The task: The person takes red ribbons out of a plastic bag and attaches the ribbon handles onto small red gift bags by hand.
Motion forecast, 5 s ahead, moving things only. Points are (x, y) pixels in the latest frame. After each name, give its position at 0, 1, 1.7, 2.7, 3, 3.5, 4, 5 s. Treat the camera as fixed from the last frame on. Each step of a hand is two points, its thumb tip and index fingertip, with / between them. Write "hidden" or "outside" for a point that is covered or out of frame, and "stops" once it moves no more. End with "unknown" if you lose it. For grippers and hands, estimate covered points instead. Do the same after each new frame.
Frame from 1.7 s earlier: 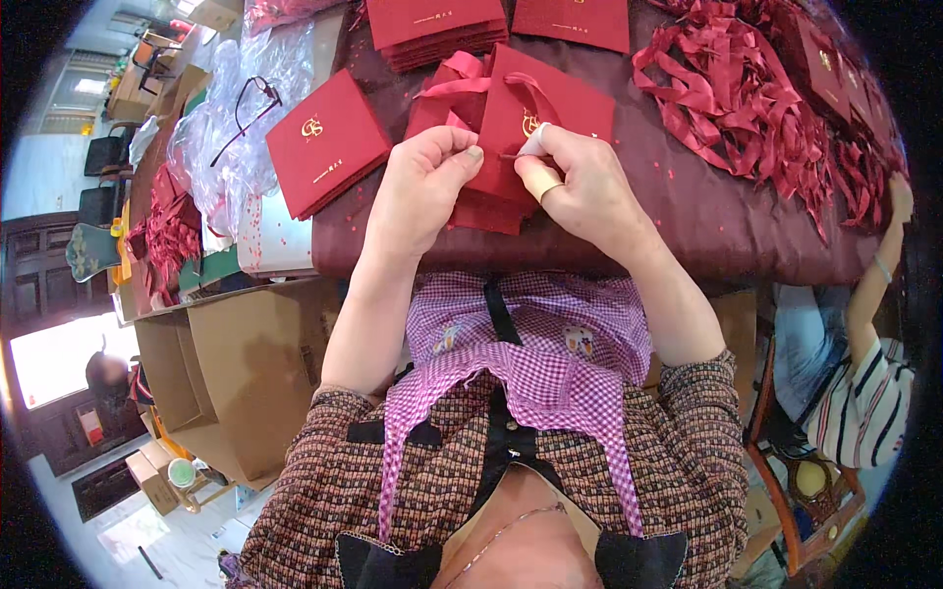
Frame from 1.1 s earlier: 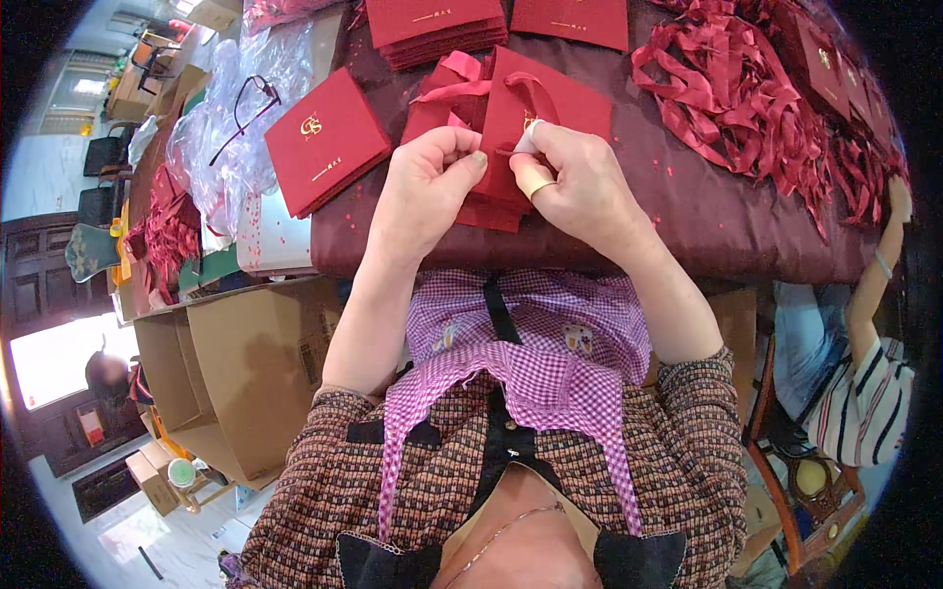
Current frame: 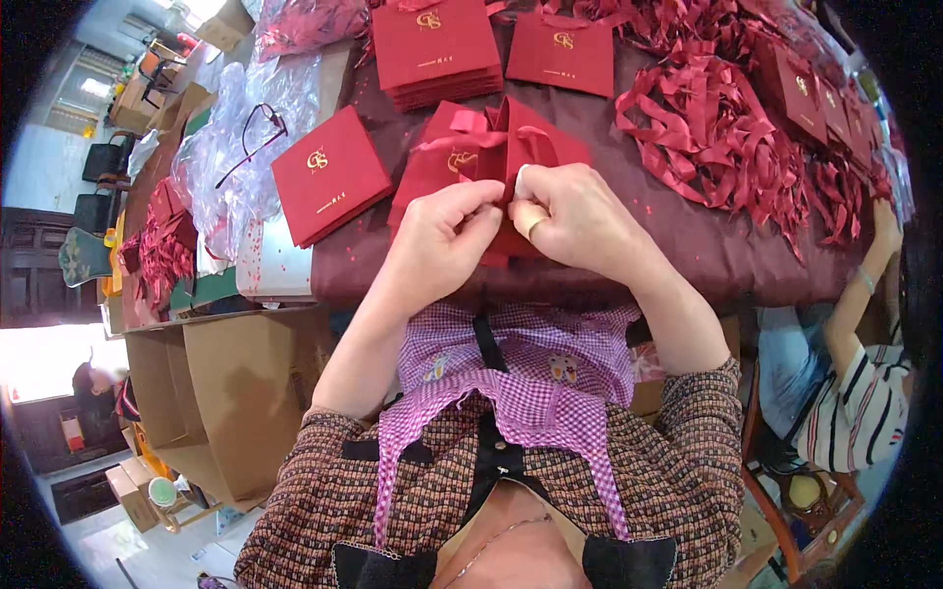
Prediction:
small red gift bag: (539, 159) (508, 273) (455, 202) (500, 176) (507, 68) (551, 32) stops
small red gift bag: (439, 165) (439, 165) (439, 165) (439, 165) (439, 165) (439, 165) (439, 165) (500, 188)
red satin ribbon: (536, 143) (483, 222) (475, 166) (495, 117) (473, 42) (531, 12) (560, 0) (560, 0)
left hand: (489, 217)/(497, 191) (467, 212)/(470, 213) (472, 196)/(484, 186) (463, 154)/(482, 147) (439, 121)/(472, 112) (433, 162)/(416, 144) (465, 155)/(436, 132) (457, 170)/(447, 159)
right hand: (526, 206)/(535, 208) (552, 266)/(554, 250) (523, 116)/(528, 98) (558, 250)/(546, 149) (636, 139)/(601, 103) (568, 64)/(561, 48) (613, 142)/(620, 128) (589, 131)/(602, 127)

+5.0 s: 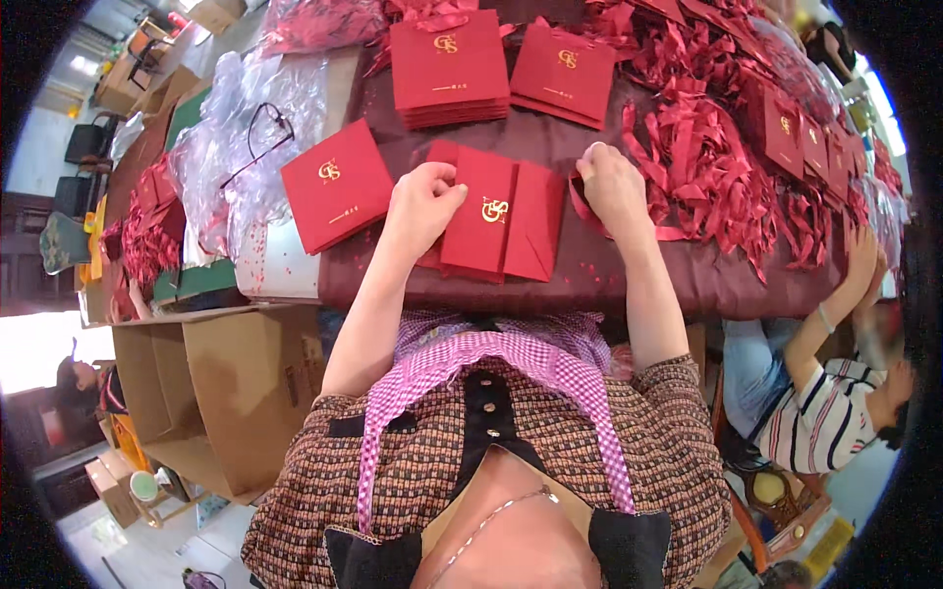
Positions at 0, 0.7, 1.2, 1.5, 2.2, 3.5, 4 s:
small red gift bag: (502, 215) (500, 228) (499, 232) (497, 233) (494, 239) (510, 261) (509, 241)
red satin ribbon: (581, 200) (614, 213) (611, 210) (606, 209) (596, 214) (549, 241) (509, 175)
left hand: (460, 189)/(450, 177) (469, 195)/(467, 183) (475, 197)/(473, 184) (476, 201)/(477, 185) (480, 197)/(480, 182) (482, 202)/(486, 196) (411, 160)/(410, 146)
right hand: (581, 160)/(593, 157) (515, 193)/(518, 180) (512, 195)/(519, 185) (502, 192)/(511, 186) (500, 193)/(509, 191) (515, 190)/(507, 183) (535, 169)/(529, 164)

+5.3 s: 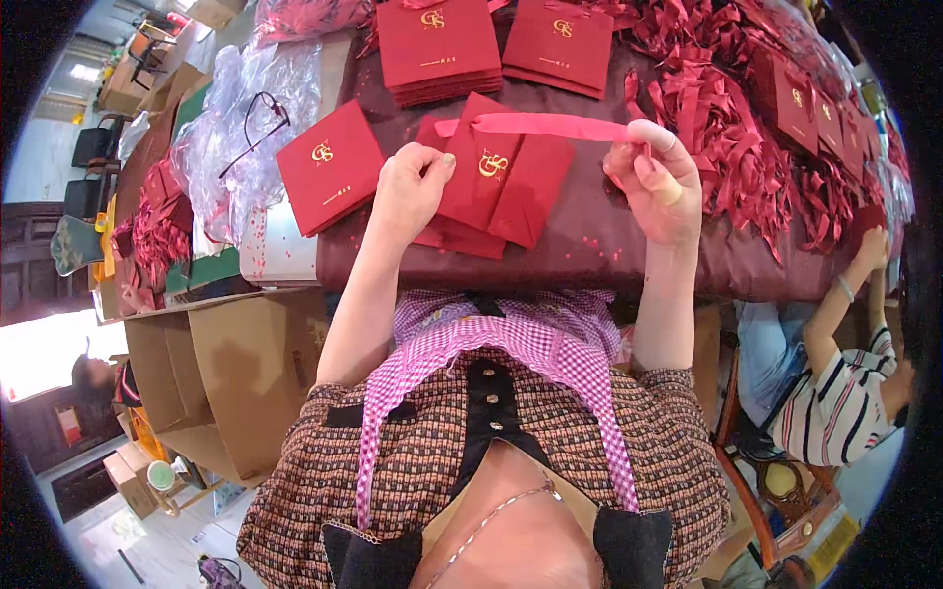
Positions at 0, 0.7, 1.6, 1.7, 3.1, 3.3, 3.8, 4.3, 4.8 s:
small red gift bag: (504, 171) (506, 163) (514, 162) (514, 161) (524, 246) (519, 242) (497, 263) (483, 181) (486, 191)
red satin ribbon: (548, 127) (501, 143) (500, 137) (500, 137) (455, 174) (451, 165) (470, 175) (421, 133) (428, 126)
red satin ribbon: hidden (646, 204) (646, 204) (646, 204) (646, 204) (646, 204) (646, 204) (615, 172) (639, 203)
left hand: (448, 163)/(442, 165) (455, 168)/(459, 161) (462, 189)/(471, 165) (461, 188)/(470, 165) (405, 146)/(419, 152) (390, 135)/(401, 135) (476, 196)/(487, 172) (428, 148)/(431, 150) (441, 155)/(443, 148)
right hand: (647, 164)/(633, 129) (487, 204)/(497, 201) (492, 190)/(504, 196) (491, 189)/(502, 194) (532, 203)/(534, 197) (533, 198)/(536, 193) (504, 196)/(499, 195) (604, 180)/(619, 171) (527, 159)/(527, 145)

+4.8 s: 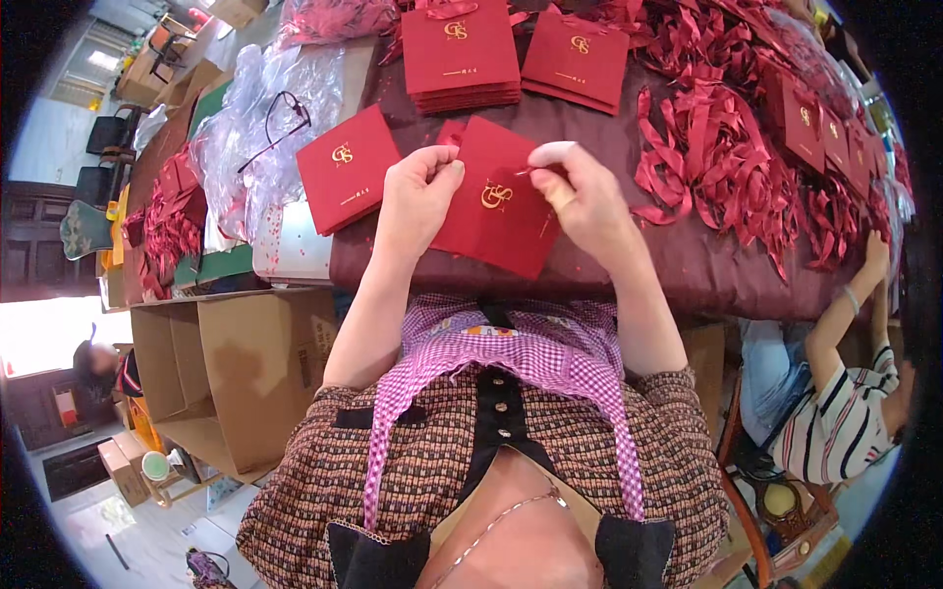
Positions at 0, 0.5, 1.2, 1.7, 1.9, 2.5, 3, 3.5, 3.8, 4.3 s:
small red gift bag: (501, 200) (496, 210) (499, 218) (502, 220) (500, 230) (510, 221) (517, 230) (515, 228) (521, 221) (507, 201)
red satin ribbon: (448, 134) hidden hidden (413, 161) (420, 154) (439, 141) (452, 140) (472, 153) (468, 154) (451, 149)
red satin ribbon: (648, 215) (616, 191) (620, 193) (626, 205) (617, 198) (619, 175) (530, 184) (540, 181) (535, 174) (550, 163)
left hand: (459, 163)/(461, 156) (464, 173)/(463, 158) (470, 177)/(470, 161) (473, 178)/(479, 161) (476, 176)/(483, 159) (475, 175)/(482, 161) (474, 167)/(483, 169) (412, 148)/(415, 146) (474, 205)/(462, 196) (459, 181)/(451, 183)
right hand: (542, 170)/(543, 156) (501, 168)/(504, 155) (505, 173)/(513, 168) (502, 168)/(509, 172) (498, 169)/(506, 168) (511, 176)/(517, 163) (521, 161)/(515, 157) (530, 155)/(522, 148) (538, 146)/(528, 126) (613, 203)/(619, 193)

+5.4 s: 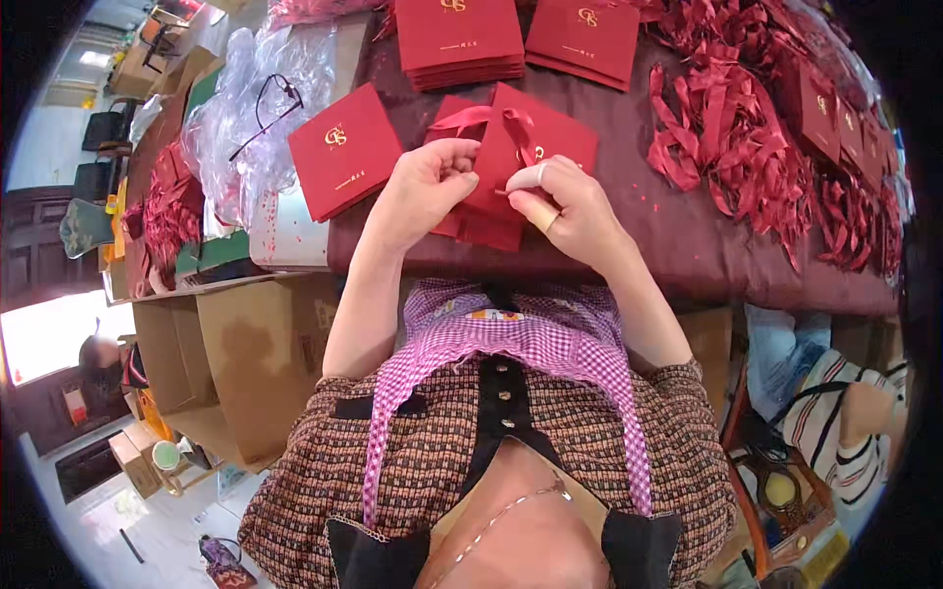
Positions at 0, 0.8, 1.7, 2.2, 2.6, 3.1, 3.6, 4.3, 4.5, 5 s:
small red gift bag: (536, 150) (539, 150) (542, 149) (542, 149) (542, 149) (543, 152) (544, 149) (557, 155) (555, 161) (543, 233)
red satin ribbon: (463, 118) (467, 119) (468, 115) (467, 117) (467, 118) (466, 118) (468, 118) (483, 116) (481, 125) (489, 139)
red satin ribbon: (520, 133) (524, 129) (527, 125) (528, 127) (528, 127) (527, 128) (529, 126) (546, 128) (540, 134) (534, 217)
left hand: (475, 176)/(478, 150) (480, 178)/(485, 159) (479, 176)/(484, 155) (481, 181)/(485, 156) (481, 181)/(484, 155) (481, 183)/(485, 154) (484, 183)/(488, 157) (480, 175)/(487, 159) (483, 183)/(490, 172) (488, 187)/(492, 182)
right hand: (519, 198)/(520, 187) (511, 181)/(524, 178) (523, 176)/(529, 177) (520, 178)/(524, 179) (519, 178)/(524, 179) (519, 178)/(522, 179) (514, 176)/(522, 177) (514, 175)/(525, 175) (511, 186)/(521, 181) (516, 178)/(516, 161)

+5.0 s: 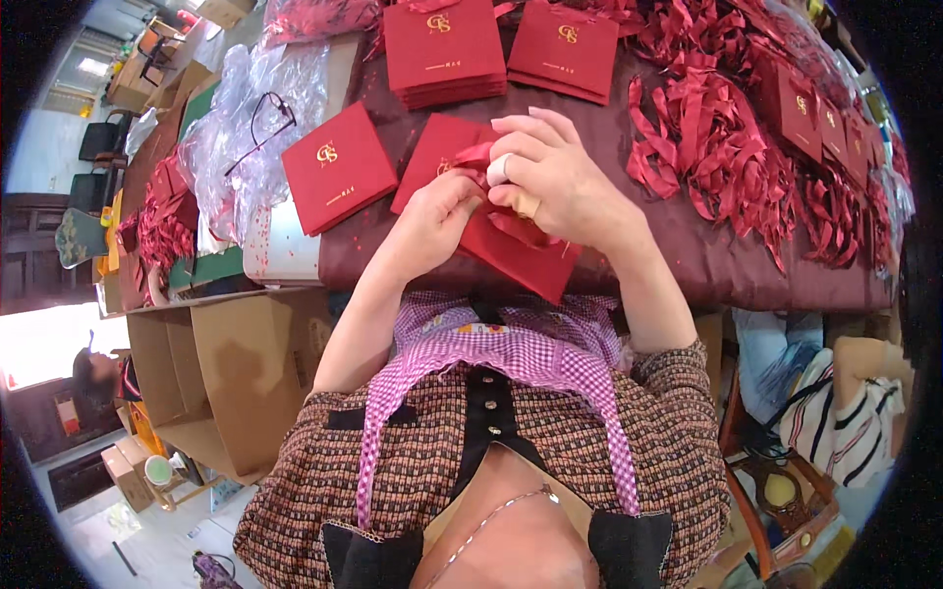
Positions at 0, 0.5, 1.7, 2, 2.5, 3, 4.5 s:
small red gift bag: (525, 243) (539, 266) (512, 202) (512, 200) (501, 193) (519, 184) (562, 44)
small red gift bag: (442, 156) (442, 156) (442, 156) (442, 156) (442, 156) (442, 156) (502, 187)
red satin ribbon: (471, 155) (499, 184) (460, 150) (458, 148) (470, 137) hidden hidden
red satin ribbon: (516, 228) (461, 182) (445, 161) (446, 160) (478, 151) (444, 147) (565, 8)
red satin ribbon: hidden hidden hidden hidden (583, 122) (583, 122) (642, 160)
left hand: (472, 201)/(476, 196) (409, 145)/(424, 151) (444, 172)/(450, 148) (443, 170)/(449, 148) (434, 155)/(456, 145) (389, 134)/(427, 141) (463, 169)/(452, 160)
right hand: (498, 191)/(497, 174) (527, 209)/(537, 207) outside (751, 588)/(745, 588) (560, 238)/(525, 197) (593, 211)/(560, 188) (634, 105)/(631, 94)

